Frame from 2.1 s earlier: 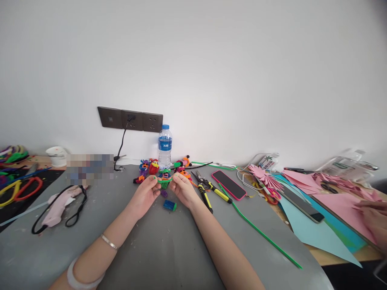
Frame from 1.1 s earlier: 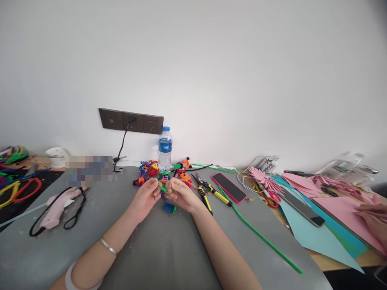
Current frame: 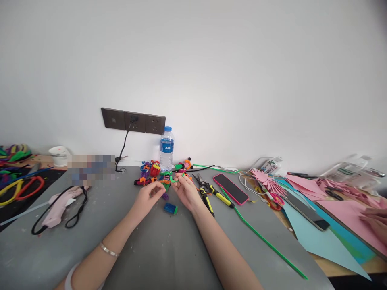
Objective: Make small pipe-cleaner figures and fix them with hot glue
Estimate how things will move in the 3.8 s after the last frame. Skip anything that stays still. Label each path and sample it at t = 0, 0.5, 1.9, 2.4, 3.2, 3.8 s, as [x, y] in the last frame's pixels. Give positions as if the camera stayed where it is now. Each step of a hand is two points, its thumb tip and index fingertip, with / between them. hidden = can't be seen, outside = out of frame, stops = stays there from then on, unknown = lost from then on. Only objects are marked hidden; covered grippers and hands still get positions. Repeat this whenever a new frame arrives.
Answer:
left hand: [167, 192]/[165, 192] [167, 201]/[167, 197] [164, 190]/[164, 193] [161, 182]/[159, 188] [169, 191]/[165, 198] [167, 188]/[164, 192]
right hand: [179, 176]/[177, 175] [177, 177]/[177, 173] [177, 178]/[177, 180] [173, 180]/[175, 183] [178, 178]/[179, 180] [175, 179]/[176, 181]

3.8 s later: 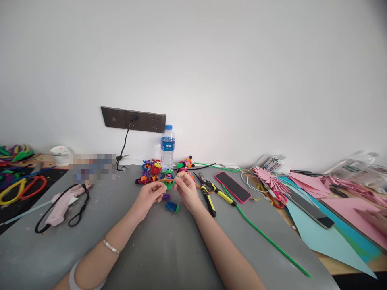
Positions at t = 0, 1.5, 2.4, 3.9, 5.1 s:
short green pipe cleaner: [171, 186] [170, 188] [173, 195] [170, 184] [170, 194]
left hand: [168, 186]/[166, 190] [168, 187]/[169, 189] [175, 205]/[170, 204] [167, 185]/[166, 187] [172, 198]/[166, 204]
right hand: [176, 177]/[177, 180] [175, 179]/[176, 182] [172, 184]/[173, 186] [177, 177]/[179, 180] [169, 187]/[170, 189]

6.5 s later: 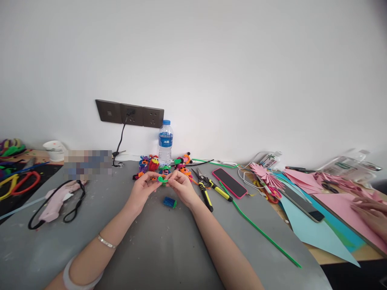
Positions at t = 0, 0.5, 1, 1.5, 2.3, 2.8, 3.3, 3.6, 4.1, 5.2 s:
small purple pipe-cleaner coil: [158, 180] [159, 179] [159, 179] [158, 177] [163, 190] stops
left hand: [162, 181]/[160, 178] [159, 180]/[159, 176] [160, 180]/[158, 176] [160, 181]/[155, 168] [162, 187]/[164, 187] [161, 180]/[160, 182] [165, 185]/[164, 189] [167, 188]/[165, 191] [161, 179]/[161, 180] [167, 185]/[164, 184]

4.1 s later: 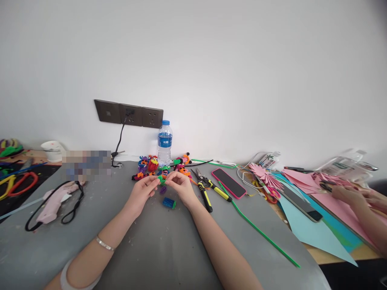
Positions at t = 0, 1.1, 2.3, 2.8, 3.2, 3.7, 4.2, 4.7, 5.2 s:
short green pipe cleaner: [162, 180] [164, 183] [170, 177] [161, 181] stops
small purple pipe-cleaner coil: [162, 190] [162, 190] [160, 183] [158, 182] [158, 182] hidden hidden hidden hidden
left hand: [160, 180]/[160, 181] [166, 185]/[163, 185] [163, 186]/[163, 180] [163, 183]/[161, 180] [160, 180]/[162, 178] [162, 182]/[163, 178] [161, 183]/[160, 177] [161, 182]/[158, 173] [162, 183]/[155, 184]
right hand: [166, 182]/[169, 182] [168, 179]/[168, 180] [173, 174]/[174, 176] [167, 179]/[167, 182] stops

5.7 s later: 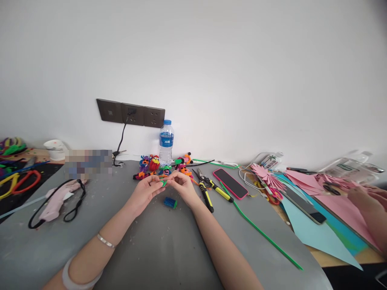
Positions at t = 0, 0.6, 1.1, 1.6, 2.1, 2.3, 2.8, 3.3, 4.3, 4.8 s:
left hand: [164, 183]/[158, 183] [168, 188]/[169, 180] [165, 184]/[167, 178] [167, 184]/[167, 181] [162, 180]/[161, 180] [164, 185]/[164, 182] [163, 185]/[164, 183] [163, 185]/[165, 183] [164, 186]/[163, 183] [162, 183]/[163, 179]
right hand: [168, 180]/[168, 181] [170, 184]/[168, 186] [167, 189]/[162, 184] [165, 190]/[164, 187] [166, 185]/[166, 182] stops

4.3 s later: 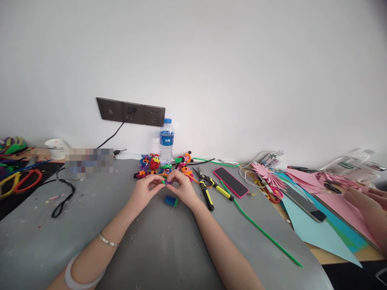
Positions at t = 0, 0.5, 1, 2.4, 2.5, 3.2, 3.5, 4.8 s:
left hand: [164, 184]/[164, 182] [163, 182]/[163, 178] [162, 183]/[163, 180] [161, 184]/[162, 168] [161, 184]/[163, 168] [163, 182]/[161, 178] [163, 184]/[161, 181] [164, 182]/[162, 182]
right hand: [167, 185]/[168, 184] [166, 183]/[168, 181] [165, 183]/[168, 182] [168, 183]/[167, 175] [168, 183]/[166, 175] [167, 183]/[165, 176] [167, 185]/[163, 175] [163, 183]/[166, 184]

